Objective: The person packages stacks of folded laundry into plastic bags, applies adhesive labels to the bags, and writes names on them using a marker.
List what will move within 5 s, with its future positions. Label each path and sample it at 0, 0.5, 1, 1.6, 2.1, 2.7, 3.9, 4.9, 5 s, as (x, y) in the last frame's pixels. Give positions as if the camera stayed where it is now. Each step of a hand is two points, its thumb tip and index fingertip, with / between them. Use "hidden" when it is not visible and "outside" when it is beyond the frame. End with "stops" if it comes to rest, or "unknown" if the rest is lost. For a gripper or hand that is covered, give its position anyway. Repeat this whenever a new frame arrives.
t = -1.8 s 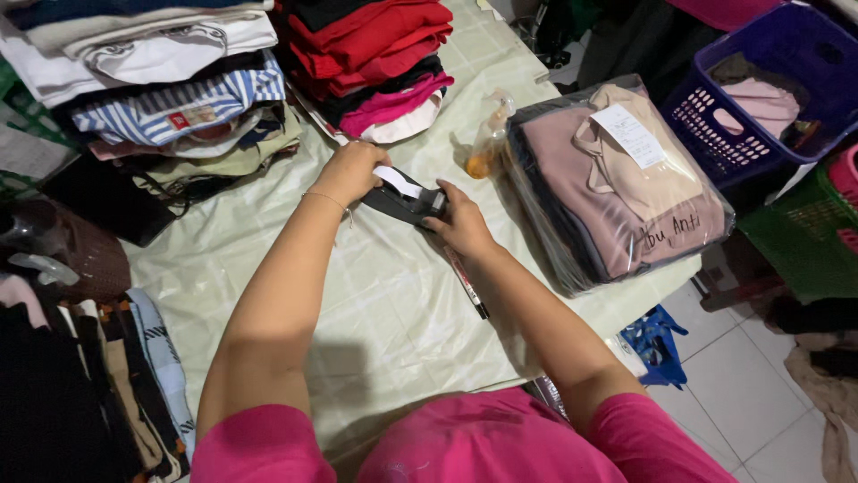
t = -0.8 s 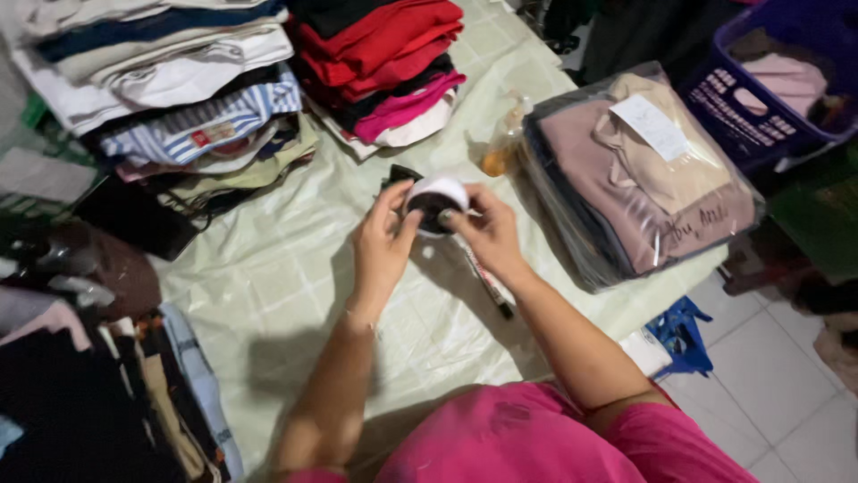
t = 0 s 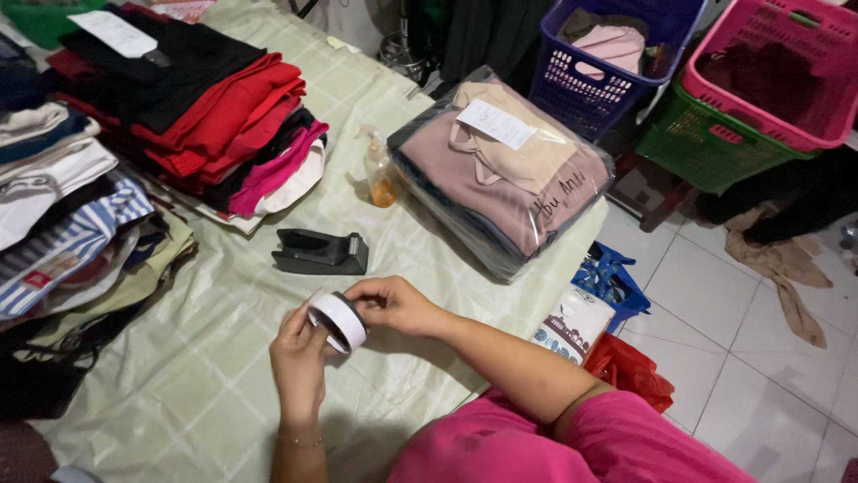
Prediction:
white used-up tape roll: (337, 322) (323, 325) (306, 351) (324, 363) (310, 372) (251, 401) (226, 392) (245, 387) (245, 386)
black plastic tape dispenser hub: (341, 319) (363, 299) (441, 264) stops
left hand: (327, 330)/(320, 298) (356, 351)/(311, 308) (340, 373)/(288, 333) (359, 364)/(296, 350) (303, 404)/(283, 384) (275, 435)/(250, 415) (257, 417)/(260, 412) (261, 414)/(273, 417) (266, 409)/(277, 413)
right hand: (353, 321)/(342, 311) (376, 306)/(365, 293) (434, 287)/(436, 275) (355, 383)/(348, 368) (347, 354)/(319, 344) (304, 394)/(277, 361) (295, 336)/(271, 322) (306, 371)/(304, 340) (304, 373)/(306, 338)

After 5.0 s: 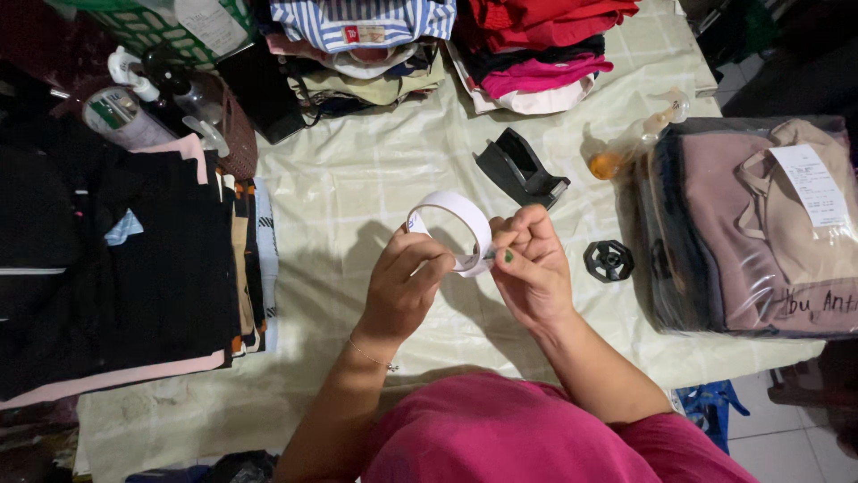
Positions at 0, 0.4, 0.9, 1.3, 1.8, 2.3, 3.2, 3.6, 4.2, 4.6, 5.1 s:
white used-up tape roll: (449, 232) (435, 214) (467, 252) (466, 247) (451, 254) (474, 261) (477, 257) (477, 253) (484, 255) (481, 259) (481, 272)
left hand: (449, 262)/(453, 271) (451, 258)/(448, 257) (498, 291)/(476, 269) (487, 287)/(474, 274) (473, 289)/(453, 273) (484, 296)/(468, 283) (462, 281)/(468, 277) (485, 280)/(489, 293) (492, 288)/(497, 300) (491, 300)/(485, 315) (495, 319)/(486, 319)
right hand: (499, 260)/(519, 236) (497, 270)/(522, 257) (515, 233)/(552, 208) (506, 236)/(535, 194) (487, 237)/(496, 191) (514, 232)/(535, 208) (505, 239)/(528, 221) (509, 238)/(545, 215) (509, 235)/(555, 217) (506, 241)/(554, 224) (506, 256)/(543, 229)

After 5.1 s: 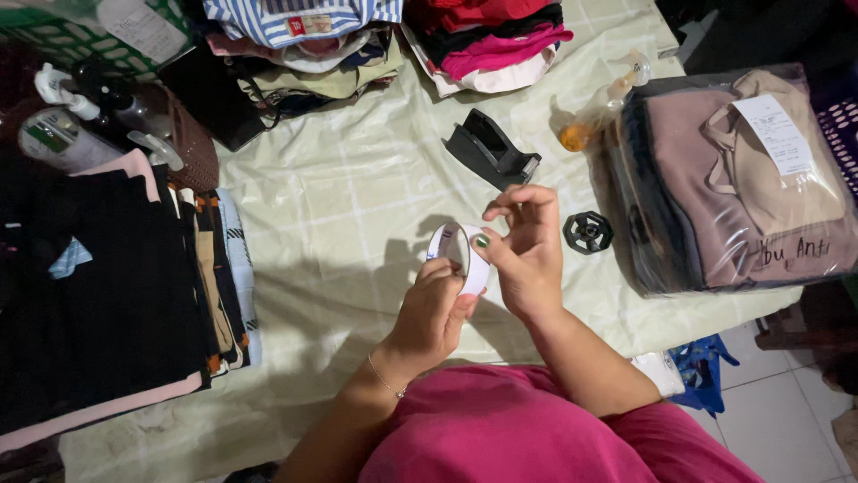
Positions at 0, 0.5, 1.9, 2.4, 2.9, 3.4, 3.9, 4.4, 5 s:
white used-up tape roll: (459, 259) (433, 263) hidden hidden (329, 321) hidden hidden hidden hidden
clear tape roll with red-patterned tab: (160, 149) (160, 149) (160, 149) (43, 182) outside (530, 139) (584, 293) (623, 338) (622, 308)
left hand: (477, 304)/(469, 305) (465, 304)/(451, 297) unknown
right hand: (481, 240)/(515, 208) (452, 258)/(458, 211) (149, 189)/(144, 194) (127, 217)/(134, 212) (77, 81)/(9, 25) (582, 153)/(550, 97) (576, 290)/(570, 253) (621, 296)/(625, 269) (611, 322)/(605, 295)

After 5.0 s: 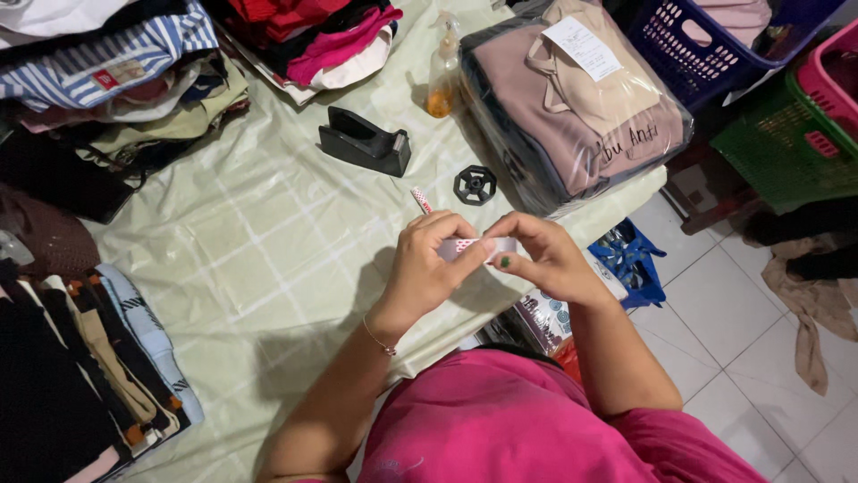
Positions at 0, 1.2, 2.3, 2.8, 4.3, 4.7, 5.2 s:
clear tape roll with red-patterned tab: (477, 250) (464, 236) (424, 226) (421, 229) (444, 227) (450, 218) (444, 214)
left hand: (495, 248)/(476, 252) (463, 249)/(468, 226) (425, 239)/(418, 252) (411, 236)/(409, 256) (411, 255)/(419, 234) (421, 248)/(431, 240) (432, 235)/(442, 229)
right hand: (495, 264)/(486, 242) (500, 246)/(485, 228) (470, 224)/(454, 217) (463, 232)/(446, 221) (457, 203)/(439, 206) (478, 204)/(458, 196) (487, 196)/(465, 191)

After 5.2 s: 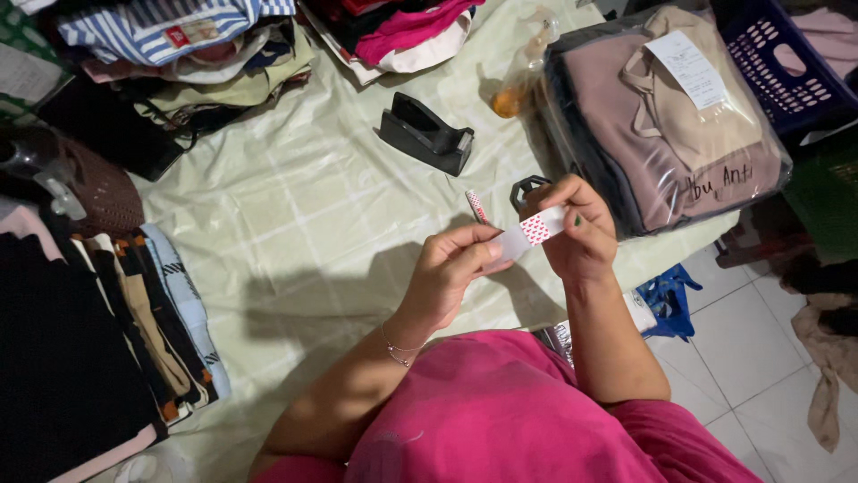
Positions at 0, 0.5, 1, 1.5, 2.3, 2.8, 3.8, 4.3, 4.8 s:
clear tape roll with red-patterned tab: (523, 237) (522, 241) (523, 248) (539, 247) (547, 252) (548, 253) (542, 253) (546, 223) (555, 224)
left hand: (501, 254)/(510, 248) (499, 255)/(507, 252) (497, 267)/(501, 267) (505, 275)/(508, 278) (518, 284)/(524, 280) (522, 285)/(524, 283) (523, 288)/(516, 284) (510, 247)/(497, 209) (504, 241)/(506, 211)
right hand: (570, 224)/(544, 213) (566, 232)/(545, 217) (563, 242)/(542, 224) (580, 240)/(553, 227) (589, 246)/(559, 232) (588, 248)/(561, 232) (579, 245)/(554, 230) (576, 247)/(564, 221) (549, 257)/(563, 230)

